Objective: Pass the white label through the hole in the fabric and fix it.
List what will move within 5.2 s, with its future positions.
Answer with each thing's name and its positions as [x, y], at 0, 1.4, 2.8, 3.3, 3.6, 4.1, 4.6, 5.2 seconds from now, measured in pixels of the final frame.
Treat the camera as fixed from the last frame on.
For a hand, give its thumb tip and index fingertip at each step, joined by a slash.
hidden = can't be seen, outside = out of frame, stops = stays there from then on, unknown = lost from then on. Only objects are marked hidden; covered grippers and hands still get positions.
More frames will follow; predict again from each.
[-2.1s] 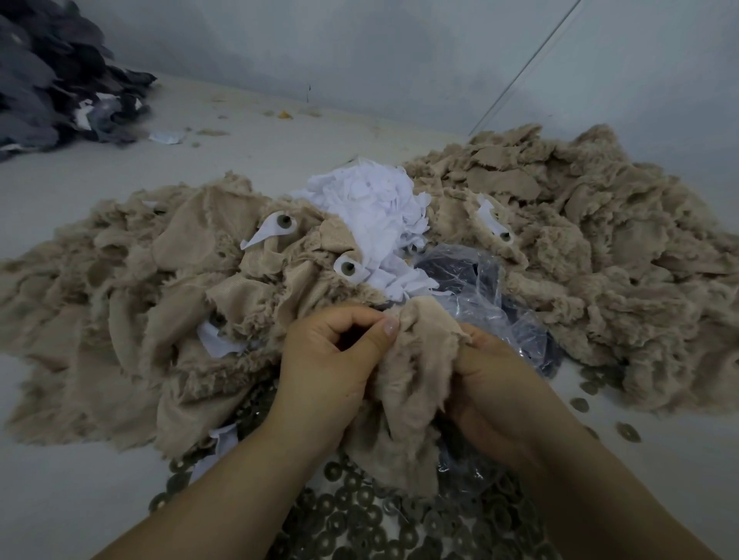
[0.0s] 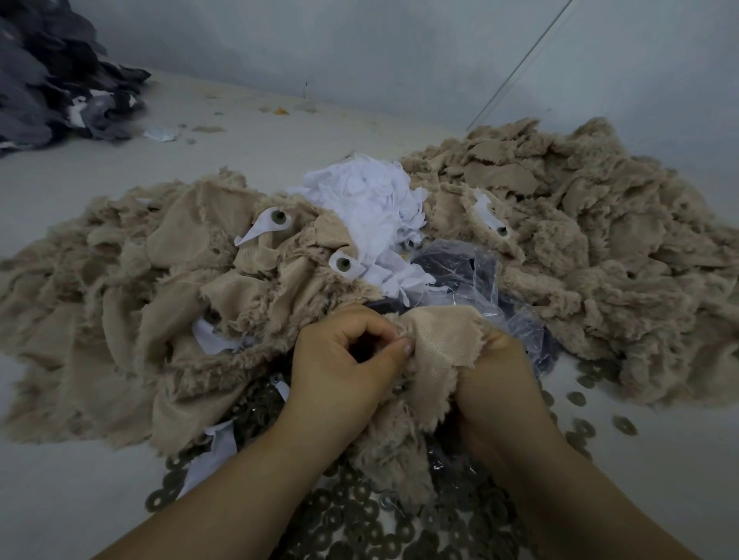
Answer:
tan plush fabric piece: [416, 393] [400, 395] [412, 400] [416, 399] [415, 396] [407, 398] [408, 399] [413, 399]
left hand: [406, 342]/[403, 348] [391, 322]/[400, 334] [404, 337]/[408, 335] [398, 346]/[408, 345] [413, 347]/[415, 334] [407, 339]/[406, 326] [400, 337]/[404, 335] [421, 346]/[410, 324]
right hand: [403, 352]/[405, 338] [408, 327]/[409, 332] [412, 326]/[413, 343] [410, 328]/[423, 353] [415, 324]/[436, 349] [407, 329]/[400, 335] [412, 330]/[409, 333] [416, 326]/[404, 327]

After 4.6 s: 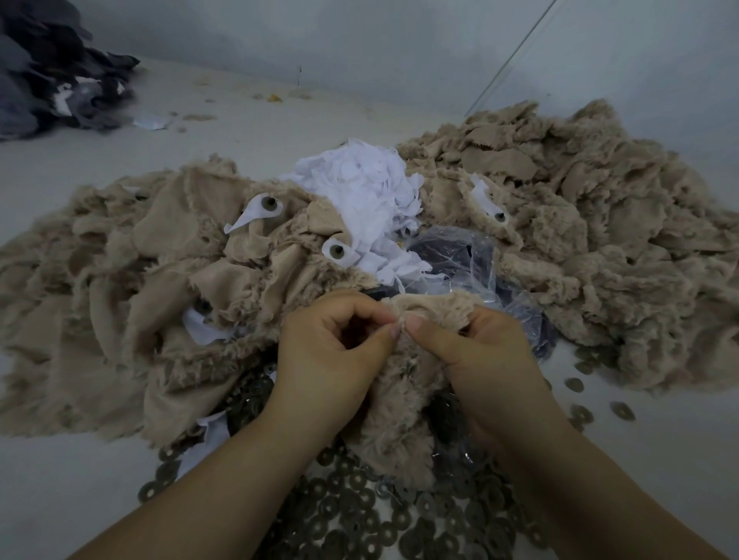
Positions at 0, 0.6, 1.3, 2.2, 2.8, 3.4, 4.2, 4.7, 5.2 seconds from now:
tan plush fabric piece: [404, 387] [409, 387] [407, 389] [399, 386] [400, 386] [402, 384] [416, 370] stops
left hand: [395, 325]/[399, 322] [416, 332]/[405, 311] [429, 328]/[385, 327] [397, 320]/[392, 328] [392, 324]/[390, 331] [391, 323]/[392, 330] [395, 299]/[405, 322] [405, 296]/[405, 320] [396, 312]/[399, 333]
right hand: [408, 317]/[404, 321] [411, 313]/[399, 315] [410, 307]/[400, 322] [406, 305]/[412, 334] [402, 309]/[409, 334] [408, 321]/[401, 310] [424, 289]/[381, 305] [408, 306]/[373, 308] [411, 314]/[378, 317]

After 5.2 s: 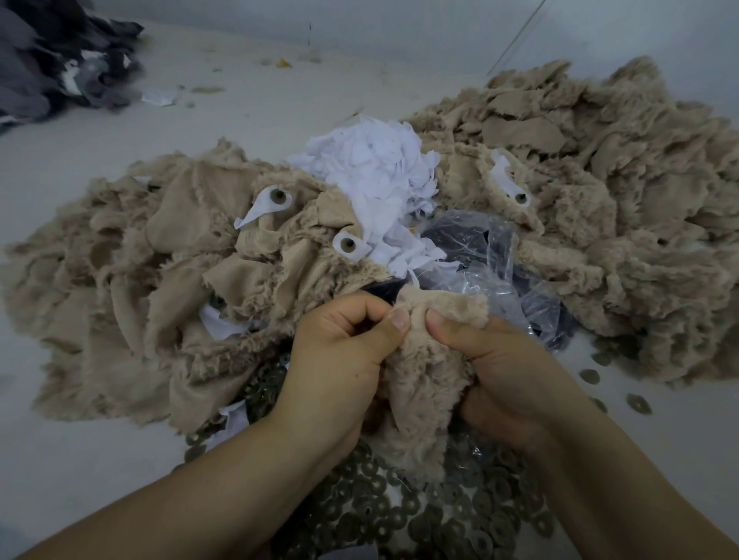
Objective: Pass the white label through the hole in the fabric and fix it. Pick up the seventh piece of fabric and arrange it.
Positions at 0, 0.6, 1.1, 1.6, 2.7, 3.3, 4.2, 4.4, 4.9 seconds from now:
left hand: [406, 314]/[409, 335] [401, 311]/[405, 329] [402, 309]/[406, 326] [417, 319]/[415, 327] [420, 317]/[412, 328] [416, 313]/[395, 347] [421, 240]/[427, 258] [424, 265]/[427, 245] [405, 259]/[411, 259]
right hand: [422, 316]/[389, 315] [440, 336]/[379, 313] [423, 336]/[411, 314] [424, 333]/[415, 315] [424, 316]/[416, 319] [439, 305]/[444, 336] [431, 310]/[424, 320] [432, 312]/[425, 329] [426, 315]/[450, 338]

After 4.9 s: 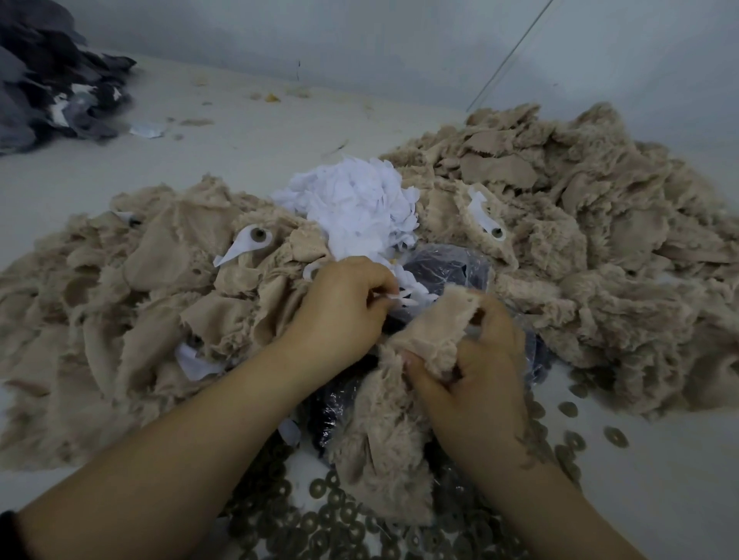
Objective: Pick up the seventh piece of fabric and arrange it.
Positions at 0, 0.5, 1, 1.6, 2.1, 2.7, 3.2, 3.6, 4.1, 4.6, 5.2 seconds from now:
tan plush fabric piece: [390, 410] [395, 413] [389, 419] [388, 417] [391, 417] [390, 417] [390, 417] [397, 423] [394, 426] [399, 422] [406, 433]
long white label strip: [409, 294] [409, 302] [405, 311] [397, 308] [383, 284] [395, 281] [362, 280] [392, 356] [419, 324] [409, 287] [427, 364]
small white label piece: hidden hidden hidden hidden hidden hidden [359, 427] [361, 424] [361, 422] [364, 429] [368, 453]
left hand: [385, 294]/[391, 294] [399, 311]/[406, 285] [362, 304]/[370, 312] [358, 283]/[382, 286] [359, 266]/[373, 261] [391, 289]/[400, 298] [375, 269]/[364, 291] [389, 357]/[398, 321] [426, 333]/[419, 334] [397, 300]/[401, 284] [426, 367]/[427, 378]
right hand: [405, 352]/[430, 374] [421, 335]/[417, 324] [413, 355]/[413, 366] [420, 353]/[419, 342] [426, 348]/[431, 351] [419, 348]/[424, 341] [419, 352]/[419, 350] [421, 348]/[422, 348] [419, 346]/[416, 373] [421, 346]/[419, 361] [422, 343]/[434, 366]

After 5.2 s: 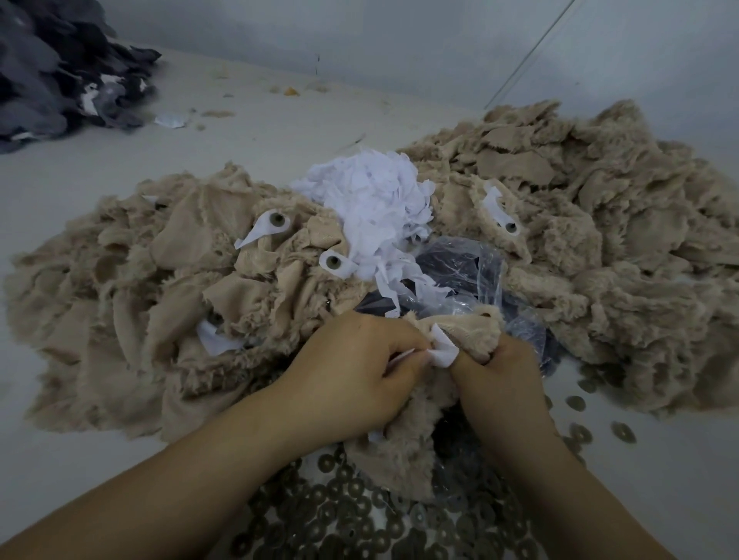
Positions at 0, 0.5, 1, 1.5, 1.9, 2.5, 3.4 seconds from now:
tan plush fabric piece: [413, 416] [412, 406] [400, 394] [405, 395] [407, 396] [413, 393] [404, 395]
long white label strip: [436, 348] [400, 368] [402, 307] [385, 335] [383, 332] [386, 341] hidden
small white label piece: [375, 434] [370, 415] [360, 427] [366, 419] [369, 417] [358, 473] [384, 533]
left hand: [436, 349]/[436, 362] [385, 368]/[390, 374] [398, 314]/[403, 319] [385, 310]/[407, 320] [394, 347]/[396, 319] [371, 411]/[358, 427] [394, 345]/[395, 344]
right hand: [432, 329]/[443, 353] [438, 329]/[439, 354] [412, 343]/[418, 331] [436, 336]/[422, 322] [438, 336]/[423, 324] [432, 333]/[424, 328] [433, 331]/[430, 332]

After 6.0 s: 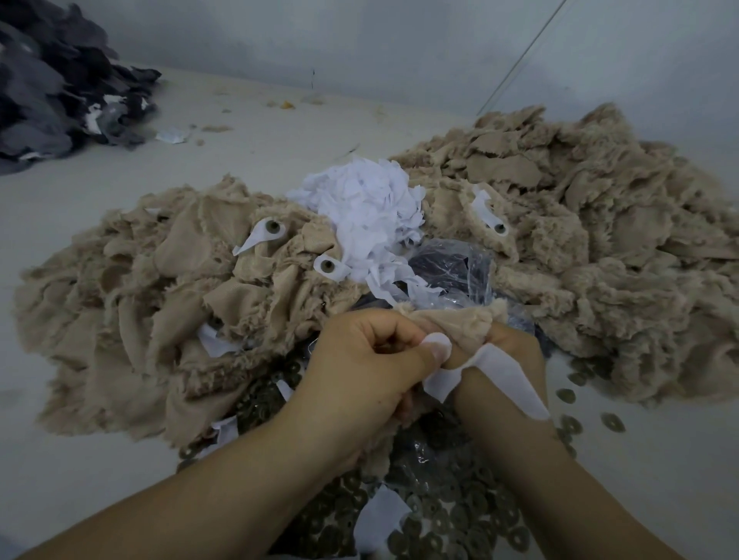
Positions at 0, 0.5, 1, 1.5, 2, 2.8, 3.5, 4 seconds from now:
long white label strip: [476, 367] [452, 353] [427, 363] [410, 366] [432, 341] [415, 348] [425, 350] [389, 374]
left hand: [443, 344]/[439, 362] [418, 324]/[412, 351] [417, 323]/[412, 356] [407, 333]/[407, 354] [427, 362]/[423, 371] [411, 355]/[390, 381] [402, 351]/[380, 352] [395, 395]/[371, 401]

